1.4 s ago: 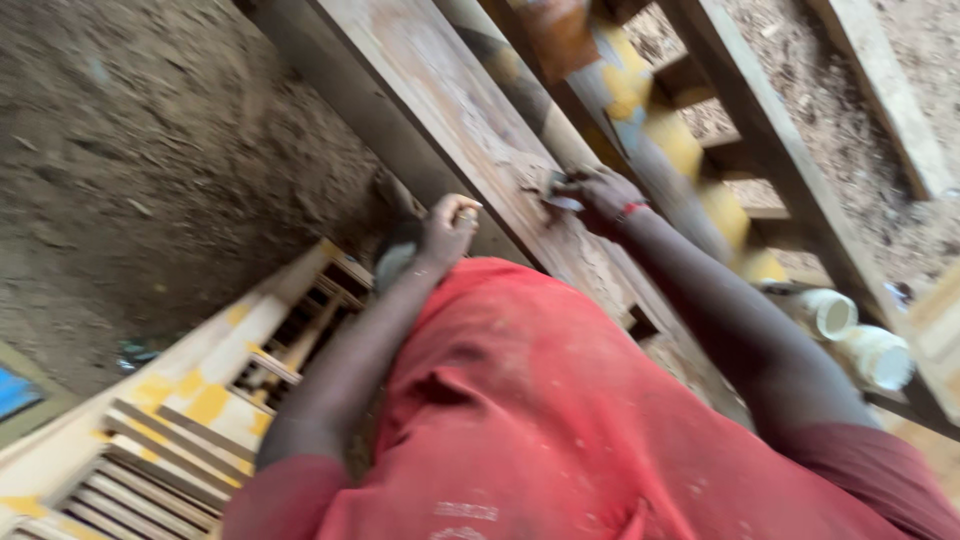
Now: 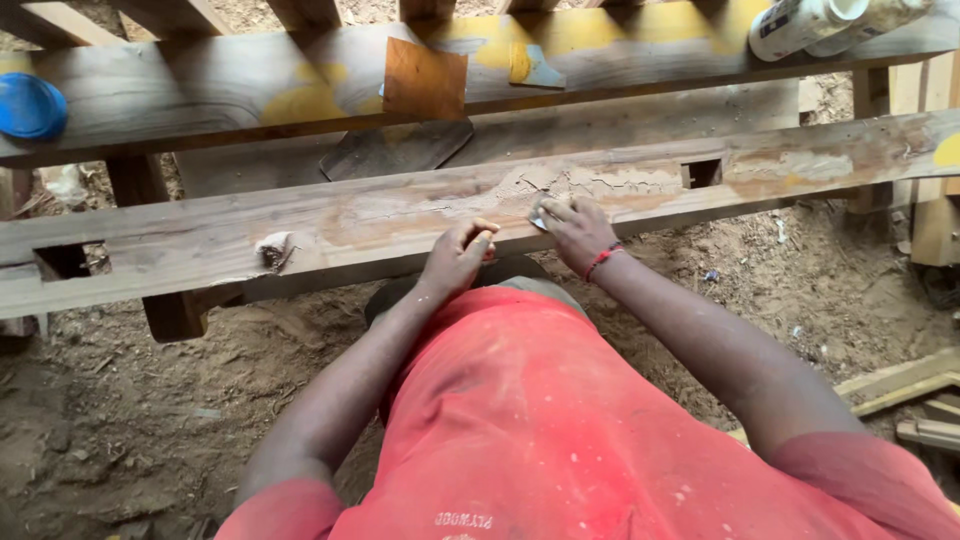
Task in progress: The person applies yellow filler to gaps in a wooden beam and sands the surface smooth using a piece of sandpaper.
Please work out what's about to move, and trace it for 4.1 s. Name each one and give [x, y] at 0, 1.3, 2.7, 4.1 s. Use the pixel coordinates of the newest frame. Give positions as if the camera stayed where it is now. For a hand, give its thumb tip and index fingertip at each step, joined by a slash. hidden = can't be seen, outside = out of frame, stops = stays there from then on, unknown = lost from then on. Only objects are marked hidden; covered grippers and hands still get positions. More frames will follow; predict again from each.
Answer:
small orange and silver putty scraper: [540, 216] [518, 224] [305, 335] [396, 317]
left hand: [487, 234]/[494, 232] [481, 238]/[488, 234] [428, 362]/[428, 351] [398, 334]/[393, 318]
right hand: [559, 230]/[541, 215] [516, 240]/[522, 207] [324, 343]/[314, 337] [396, 319]/[405, 303]

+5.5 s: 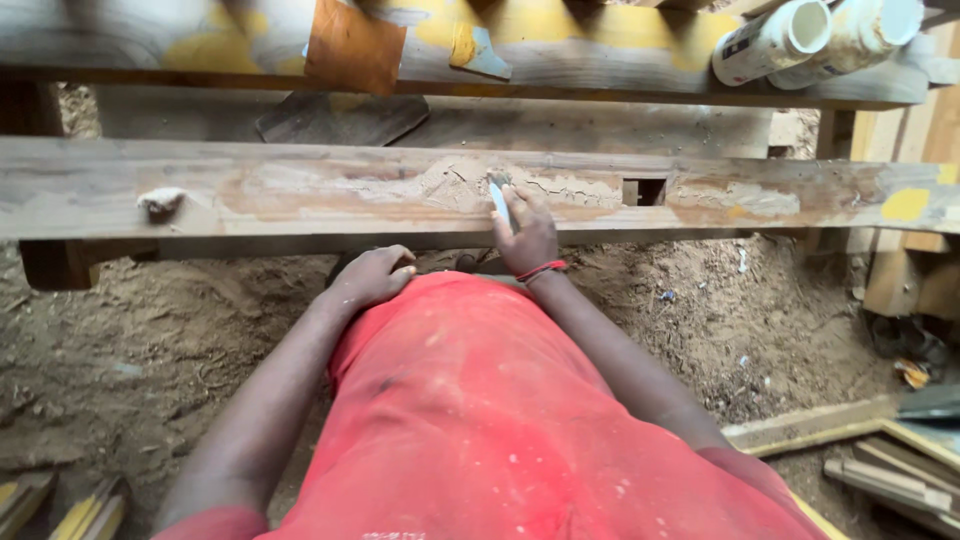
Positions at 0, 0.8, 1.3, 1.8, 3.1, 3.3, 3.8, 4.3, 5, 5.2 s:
small orange and silver putty scraper: [499, 201] [515, 216] [535, 212] [514, 232] [600, 190] [605, 187] [489, 227] [500, 256] [325, 224] [261, 200]
left hand: [413, 271]/[409, 260] [400, 255]/[413, 250] [411, 256]/[415, 248] [479, 289]/[475, 277] [549, 305]/[538, 285] [550, 291]/[543, 276] [391, 259]/[407, 244] [424, 219]/[424, 218] [173, 150]/[181, 151] [169, 141]/[180, 147]
right hand: [498, 212]/[507, 184] [507, 232]/[520, 221] [549, 218]/[522, 196] [522, 220]/[494, 230] [610, 198]/[593, 204] [617, 201]/[592, 173] [486, 225]/[482, 204] [510, 238]/[498, 227] [325, 226]/[320, 209] [259, 209]/[257, 177]

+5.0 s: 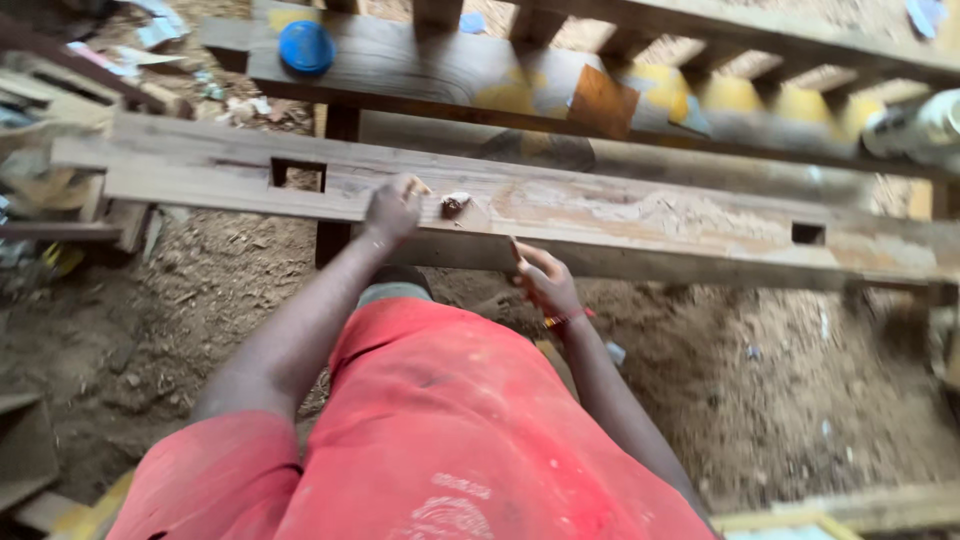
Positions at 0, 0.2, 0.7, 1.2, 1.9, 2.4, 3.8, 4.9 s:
small orange and silver putty scraper: [521, 262] [487, 236] [451, 220] [509, 284] [612, 291] [592, 258] [596, 230] [593, 246]
left hand: [420, 187]/[421, 188] [413, 179]/[417, 184] [429, 172]/[429, 180] [437, 163]/[439, 168] [556, 182]/[556, 172] [561, 184]/[546, 191] [579, 180]/[572, 181] [579, 186]/[574, 185]
right hand: [523, 264]/[516, 249] [484, 244]/[486, 218] [449, 232]/[461, 229] [516, 263]/[501, 255] [635, 281]/[615, 265] [616, 251]/[601, 235] [589, 234]/[602, 217] [597, 256]/[597, 254]

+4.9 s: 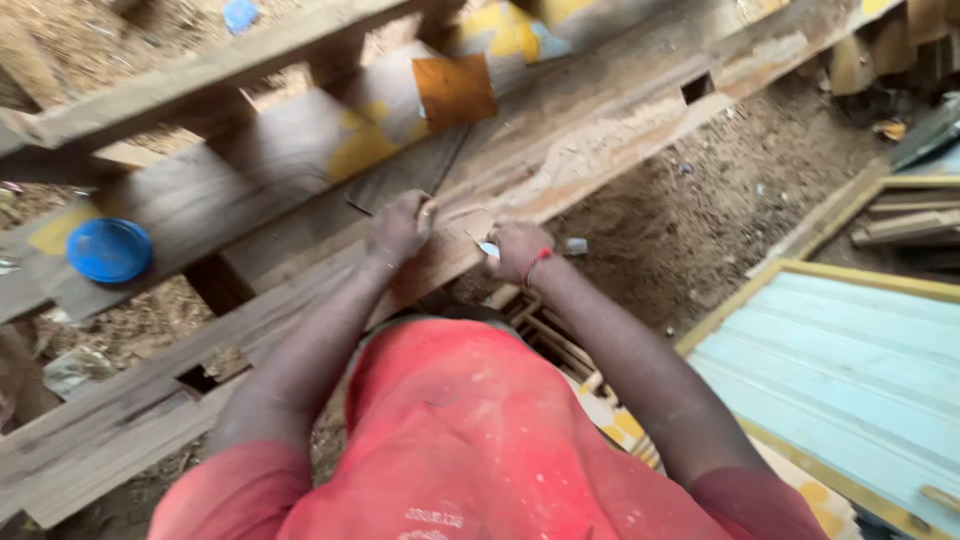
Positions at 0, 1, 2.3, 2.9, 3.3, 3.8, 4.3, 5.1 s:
small orange and silver putty scraper: [487, 249] [445, 267] [468, 248] [401, 336] [497, 272] [533, 255] [577, 222] [577, 208]
left hand: [433, 206]/[428, 203] [381, 269]/[386, 260] [416, 347]/[418, 337] [382, 374]/[387, 365] [460, 362]/[453, 344] [467, 338]/[463, 322] [483, 311]/[481, 295] [481, 308]/[480, 294]
right hand: [496, 260]/[496, 252] [474, 272]/[442, 267] [482, 242]/[470, 253] [429, 333]/[419, 332] [507, 278]/[493, 268] [547, 266]/[524, 251] [591, 227]/[569, 219] [565, 219]/[582, 205]

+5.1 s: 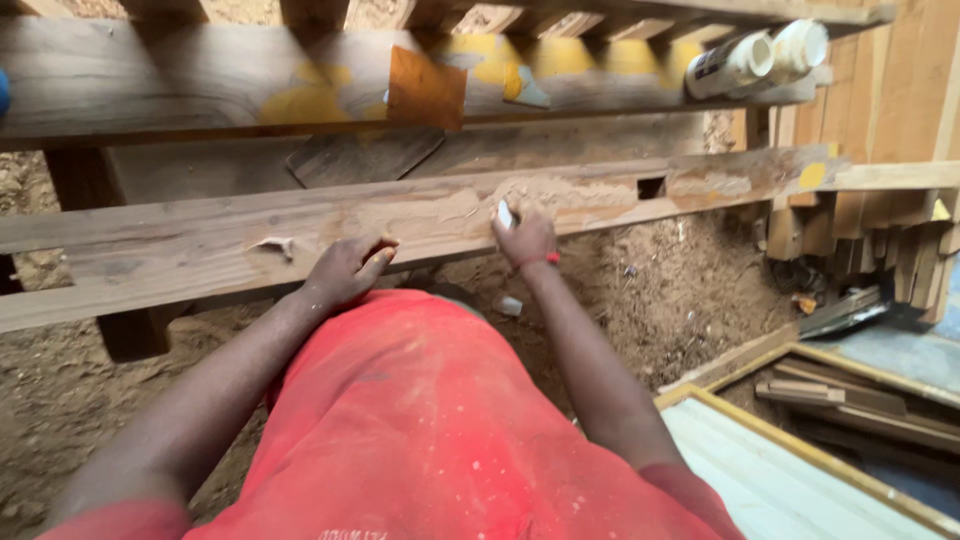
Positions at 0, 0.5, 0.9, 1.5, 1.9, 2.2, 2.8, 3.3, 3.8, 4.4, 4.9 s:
small orange and silver putty scraper: [504, 214] [469, 242] [303, 266] [352, 248] [383, 238] [485, 233] [483, 259] [498, 233] [505, 269] [525, 269] [554, 225]
left hand: [389, 254]/[393, 245] [338, 229]/[348, 226] [198, 254]/[217, 246] [240, 259]/[251, 252] [222, 245]/[234, 238] [358, 219]/[368, 217] [398, 201]/[406, 198] [396, 269]/[396, 260] [500, 354]/[493, 342] [528, 356]/[520, 346] [519, 334]/[514, 324]
right hand: [491, 218]/[509, 216] [457, 243]/[467, 254] [315, 277]/[302, 262] [340, 287]/[353, 272] [395, 245]/[380, 235] [483, 252]/[491, 221] [482, 270]/[485, 253] [520, 227]/[490, 234] [527, 260]/[517, 273] [530, 266]/[527, 264] [568, 235]/[534, 226]

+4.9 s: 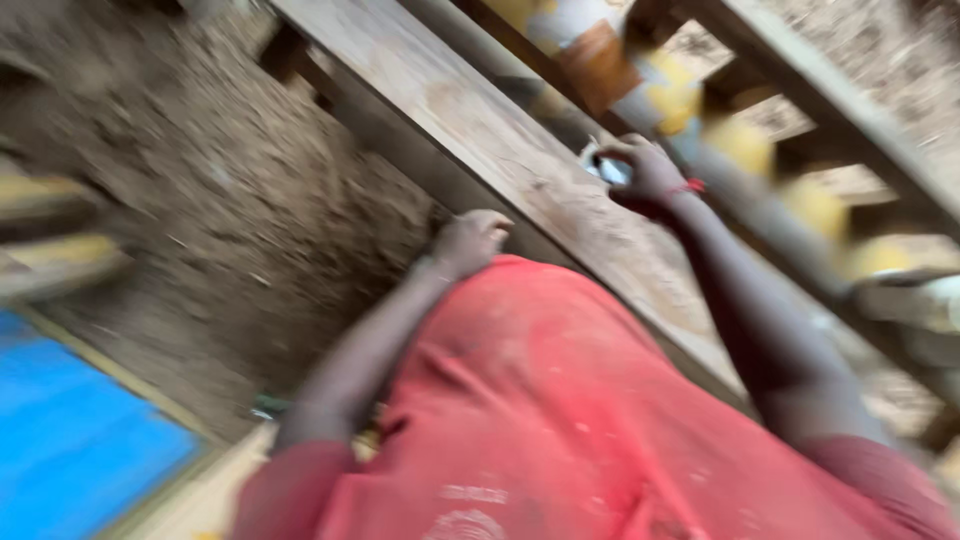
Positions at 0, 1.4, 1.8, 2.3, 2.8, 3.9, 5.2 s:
small orange and silver putty scraper: [609, 170] [673, 194] [605, 256] [466, 114] [434, 40] [439, 19] [408, 158]
left hand: [501, 232]/[504, 224] [498, 157]/[515, 143] [496, 154]/[540, 139] outside outside outside [450, 10]/[473, 10]
right hand: [612, 189]/[593, 156] [698, 190]/[704, 172] [626, 258]/[632, 241] [480, 110]/[482, 90] [411, 54]/[449, 25] [433, 3]/[440, 27] [412, 157]/[400, 163]

